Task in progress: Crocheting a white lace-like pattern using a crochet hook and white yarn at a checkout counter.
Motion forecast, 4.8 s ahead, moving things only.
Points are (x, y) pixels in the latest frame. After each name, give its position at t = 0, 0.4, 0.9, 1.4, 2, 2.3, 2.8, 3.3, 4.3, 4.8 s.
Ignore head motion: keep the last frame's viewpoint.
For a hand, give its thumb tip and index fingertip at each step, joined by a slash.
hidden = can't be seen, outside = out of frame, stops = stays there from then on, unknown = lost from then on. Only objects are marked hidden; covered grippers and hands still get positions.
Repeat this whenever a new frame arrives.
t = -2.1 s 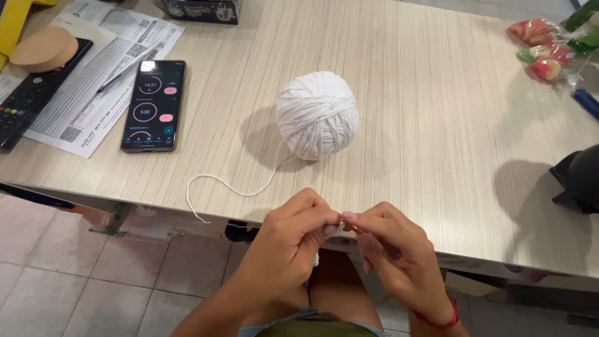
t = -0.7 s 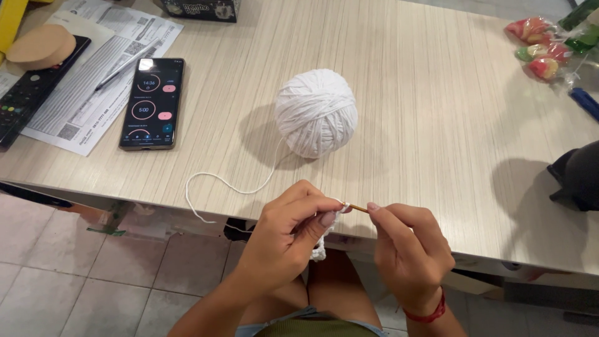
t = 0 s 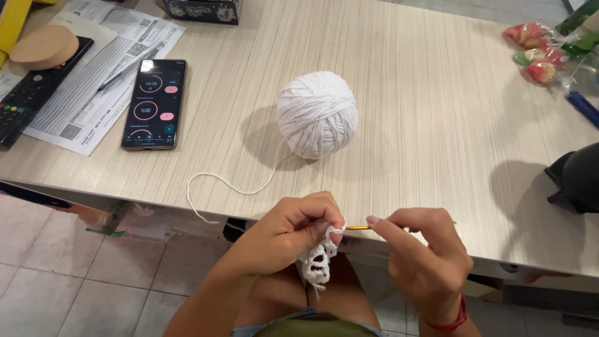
gold crochet hook: (384, 226) (378, 226) (364, 226) (366, 225) (367, 222) (365, 223) (371, 216) (368, 210) (387, 214) (379, 231)
white crocheted lace piece: (319, 261) (323, 262) (325, 241) (326, 237) (337, 223) hidden hidden hidden (318, 237) (324, 264)
left hand: (332, 224)/(340, 236) (340, 227)/(346, 245) (335, 217)/(339, 231) (333, 216)/(342, 226) (324, 216)/(343, 220) (318, 210)/(338, 213) (343, 190)/(345, 188) (339, 190)/(341, 185) (332, 211)/(343, 216) (338, 234)/(334, 246)
right hand: (405, 220)/(372, 222) (374, 225)/(360, 219) (368, 233)/(348, 212) (369, 232)/(351, 211) (372, 225)/(356, 204) (370, 227)/(353, 210) (373, 217)/(356, 201) (366, 209)/(355, 192) (403, 205)/(378, 207) (384, 224)/(365, 225)

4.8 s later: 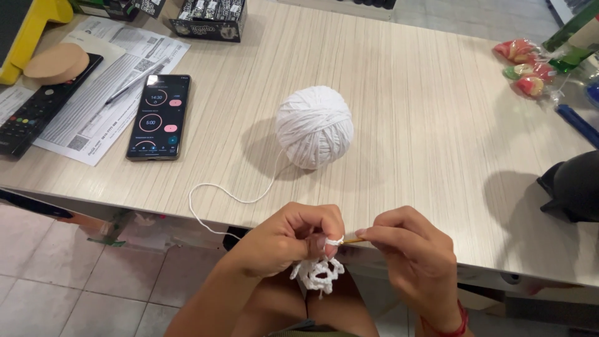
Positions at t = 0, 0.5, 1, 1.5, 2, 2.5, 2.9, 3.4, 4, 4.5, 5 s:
gold crochet hook: (374, 238) (365, 243) (366, 227) (372, 223) (385, 224) (383, 234) (368, 242) (365, 231) (369, 223) (383, 219) (390, 230)
white crocheted lace piece: (320, 271) (337, 244) (338, 234) (339, 224) (315, 252) (315, 262) (340, 239) hidden hidden (319, 246) (313, 254)
left hand: (334, 241)/(330, 253) (333, 233)/(339, 248) (335, 203)/(332, 215) (336, 225)/(348, 219) (329, 230)/(344, 226) (331, 238)/(331, 245) (331, 236)/(345, 238) (335, 208)/(334, 208) (329, 212)/(342, 202) (331, 223)/(347, 217) (330, 226)/(336, 234)
right hand: (379, 232)/(360, 232) (372, 244)/(348, 228) (370, 227)/(353, 213) (371, 221)/(362, 212) (403, 215)/(376, 216) (397, 225)/(370, 227) (370, 240)/(350, 218) (372, 231)/(353, 218) (369, 220)/(359, 206) (383, 214)/(379, 210) (405, 220)/(378, 222)

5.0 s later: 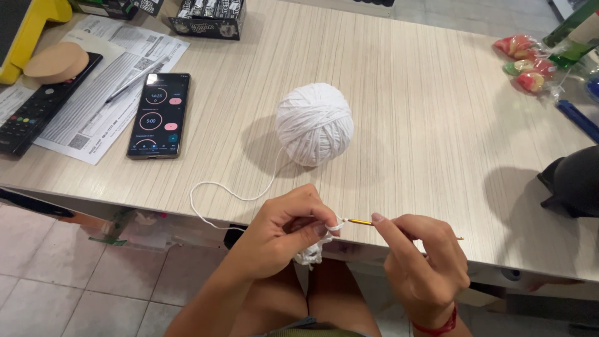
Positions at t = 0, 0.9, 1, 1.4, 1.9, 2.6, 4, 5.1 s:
gold crochet hook: (389, 227) (373, 239) (373, 240) (370, 242) (368, 231) (369, 222) (372, 218) (378, 226)
white crocheted lace piece: (313, 251) (320, 281) (319, 283) (322, 259) (330, 240) (341, 215) (326, 239) (325, 241)
left hand: (329, 224)/(336, 231) (334, 258)/(326, 254) (333, 259)/(324, 257) (339, 237)/(346, 246) (321, 216)/(338, 213) (336, 218)/(347, 206) (348, 231)/(345, 215) (341, 239)/(357, 228)
right hand: (404, 216)/(378, 219) (389, 235)/(358, 238) (381, 236)/(357, 242) (373, 241)/(352, 221) (375, 231)/(352, 219) (371, 216)/(353, 207) (372, 215)/(362, 208) (382, 223)/(371, 215)

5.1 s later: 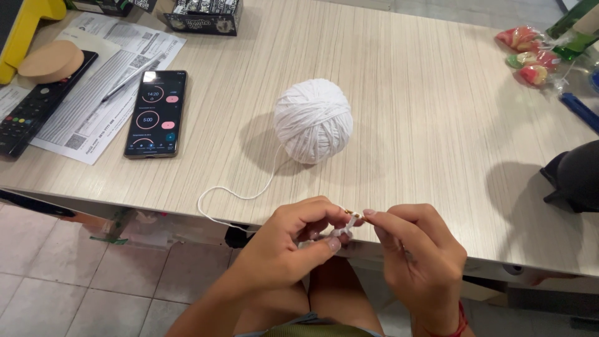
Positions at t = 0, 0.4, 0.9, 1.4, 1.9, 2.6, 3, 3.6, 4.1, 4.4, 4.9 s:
gold crochet hook: (378, 225) (379, 226) (389, 224) (400, 228) (371, 240) (374, 224) (377, 222) (386, 218) (392, 221) (391, 222) (375, 230)
white crocheted lace piece: (324, 240) (328, 254) (319, 268) (311, 272) (340, 243) (343, 230) (344, 223) (313, 272) (311, 273) stops
left hand: (340, 238)/(357, 226) (346, 236)/(363, 237) (342, 241)/(362, 241) (336, 244)/(358, 256) (342, 248)/(354, 255) (333, 205)/(347, 188) (345, 230)/(356, 220) (341, 238)/(360, 241) (337, 240)/(342, 257) (339, 241)/(347, 258) (343, 248)/(360, 255)
right hand: (381, 221)/(371, 213) (385, 222)/(374, 216) (404, 216)/(380, 217) (412, 217)/(385, 226) (374, 241)/(351, 221) (381, 223)/(363, 212) (379, 219)/(369, 209) (394, 209)/(377, 210) (409, 213)/(381, 215) (400, 217)/(381, 217) (377, 224)/(367, 220)

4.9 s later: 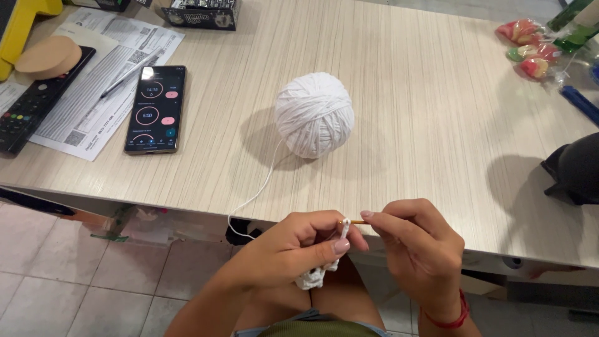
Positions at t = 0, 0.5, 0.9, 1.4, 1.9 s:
gold crochet hook: (378, 224) (391, 219) (394, 223) (375, 236) (385, 234)
white crocheted lace piece: (315, 272) (307, 282) (300, 283) (306, 284) (347, 248)
left hand: (346, 243)/(363, 249) (340, 254)/(362, 266) (334, 256)/(351, 273) (341, 259)/(357, 274) (347, 253)/(364, 245)
right hand: (379, 218)/(370, 215) (404, 211)/(379, 219) (413, 215)/(380, 223) (374, 235)/(351, 221) (374, 236)/(361, 221)

